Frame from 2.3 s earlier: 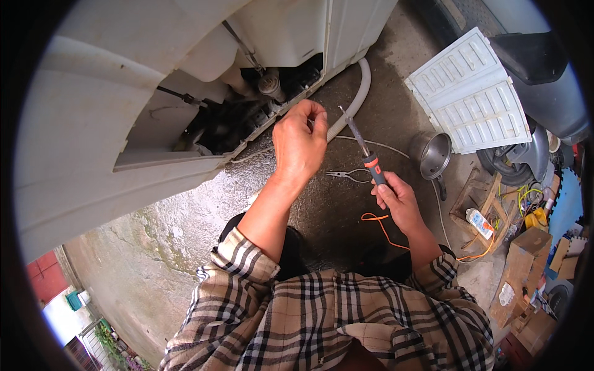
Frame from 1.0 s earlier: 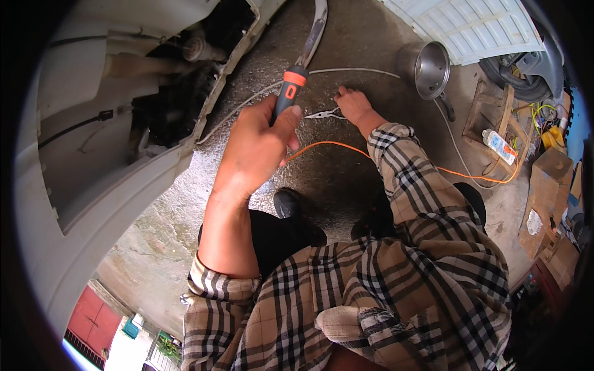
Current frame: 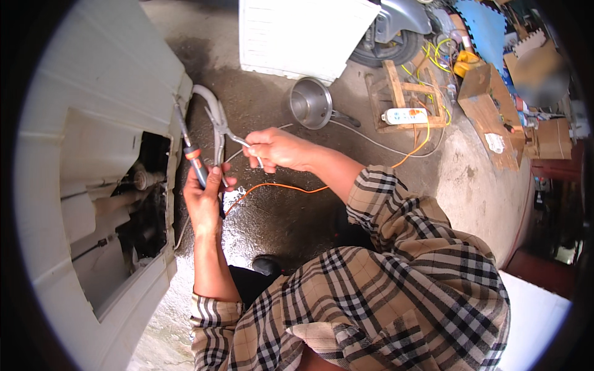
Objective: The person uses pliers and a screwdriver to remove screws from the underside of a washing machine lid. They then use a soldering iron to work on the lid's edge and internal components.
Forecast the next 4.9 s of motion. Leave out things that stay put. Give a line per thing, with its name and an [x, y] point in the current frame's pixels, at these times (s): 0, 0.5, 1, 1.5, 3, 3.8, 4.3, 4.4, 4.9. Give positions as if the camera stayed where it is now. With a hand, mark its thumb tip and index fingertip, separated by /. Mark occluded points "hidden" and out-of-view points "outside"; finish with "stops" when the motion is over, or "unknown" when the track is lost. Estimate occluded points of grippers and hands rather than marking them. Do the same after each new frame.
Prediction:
soldering iron with grey and orange handle: [191, 151] [212, 146] [227, 158] [214, 170] [212, 173] [210, 173] [194, 172] [196, 169] [198, 166]
silver needle-nose pliers: [228, 134] [244, 125] [260, 117] [261, 116] [253, 129] [261, 115] [257, 143] [270, 145] [434, 108]
left hand: [217, 167]/[217, 168] [236, 166]/[230, 168] [230, 171]/[234, 178] [218, 187]/[209, 192] [215, 192]/[204, 194] [215, 191]/[210, 199] [198, 185]/[197, 190] [199, 182]/[201, 189] [207, 187]/[206, 185]
right hand: [247, 149]/[249, 158] [236, 150]/[232, 167] [268, 134]/[263, 138] [276, 132]/[278, 128] [272, 143]/[281, 141] [272, 128]/[273, 141] [267, 153]/[279, 164] [277, 153]/[292, 157] [438, 110]/[437, 118]

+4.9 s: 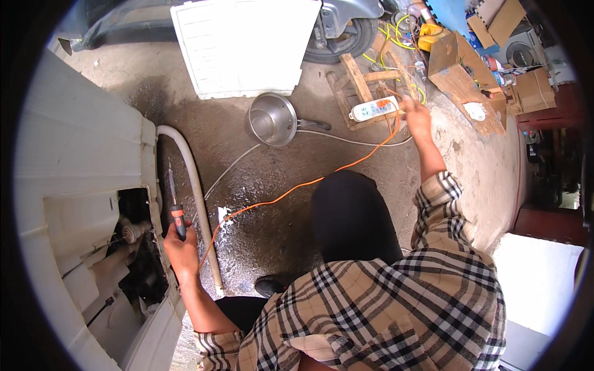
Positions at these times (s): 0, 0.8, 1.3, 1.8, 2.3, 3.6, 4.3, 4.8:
soldering iron with grey and orange handle: [176, 211] [191, 222] [212, 227] [264, 279] [390, 254] [477, 106] stops
silver needle-nose pliers: [399, 96] [417, 105] hidden hidden hidden hidden hidden hidden
long screwdriver with yellow and black handle: hidden hidden hidden hidden [563, 237] [508, 161] [457, 99] [440, 76]
left hand: [190, 229]/[189, 227] [200, 241]/[199, 235] [217, 243]/[217, 241] [296, 287]/[293, 273] [422, 266]/[417, 254] [492, 128]/[490, 129] [494, 121]/[491, 124] [490, 122]/[488, 124]
right hand: [405, 97]/[406, 104] [415, 110]/[424, 107] [390, 153]/[390, 158] [270, 222]/[267, 217] [363, 173]/[365, 170] [505, 161]/[504, 159] [442, 85]/[440, 85] [452, 96]/[449, 100]

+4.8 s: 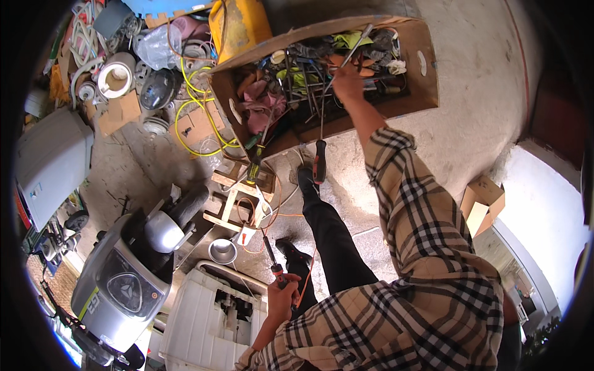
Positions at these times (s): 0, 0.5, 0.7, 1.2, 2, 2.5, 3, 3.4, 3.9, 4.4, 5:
soldering iron with grey and orange handle: [277, 269] [269, 262] [274, 261] [273, 265] [278, 267] [274, 267] [251, 273] [239, 307] outside outside outside
lime green rag: [351, 40] [358, 37] [343, 37] [326, 68] [377, 59] [372, 57] [372, 57] [372, 57] [372, 57] hidden hidden
large metal scissors: hidden hidden hidden hidden hidden [353, 83] [398, 54] [404, 50] outside outside outside
left hand: [296, 283]/[298, 280] [287, 276]/[289, 272] [292, 276]/[294, 273] [292, 280]/[295, 277] [295, 281]/[298, 277] [292, 282]/[294, 278] [274, 285]/[276, 282] [263, 315]/[264, 313] outside outside outside
right hand: [335, 74]/[335, 81] [341, 36]/[338, 37] [352, 35]/[348, 39] [356, 104]/[357, 102] [377, 75]/[387, 66] [358, 75]/[355, 76] [371, 53]/[374, 49] [387, 43]/[382, 61] outside outside outside

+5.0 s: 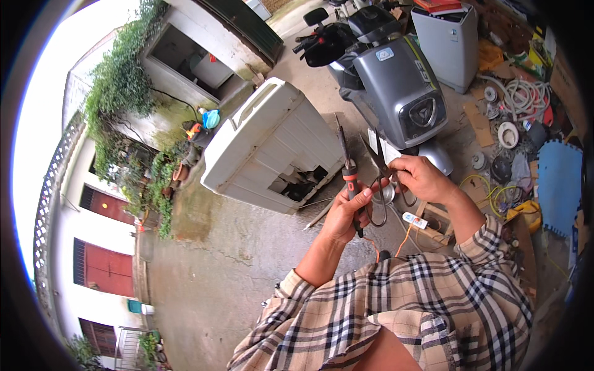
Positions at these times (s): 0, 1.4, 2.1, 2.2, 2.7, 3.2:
soldering iron with grey and orange handle: [349, 173] [327, 222] [321, 227] [320, 229] [309, 242] [304, 256]
large metal scissors: [383, 171] [376, 174] [362, 183] [361, 185] [341, 202] [330, 210]
left hand: [368, 189]/[363, 198] [329, 235]/[321, 230] [322, 242]/[311, 233] [321, 244]/[310, 235] [312, 256]/[302, 250] [308, 268]/[298, 263]
right hand: [397, 174]/[390, 176] [371, 191]/[387, 175] [363, 197]/[379, 179] [362, 199]/[378, 181] [343, 215]/[357, 201] [336, 221]/[342, 203]

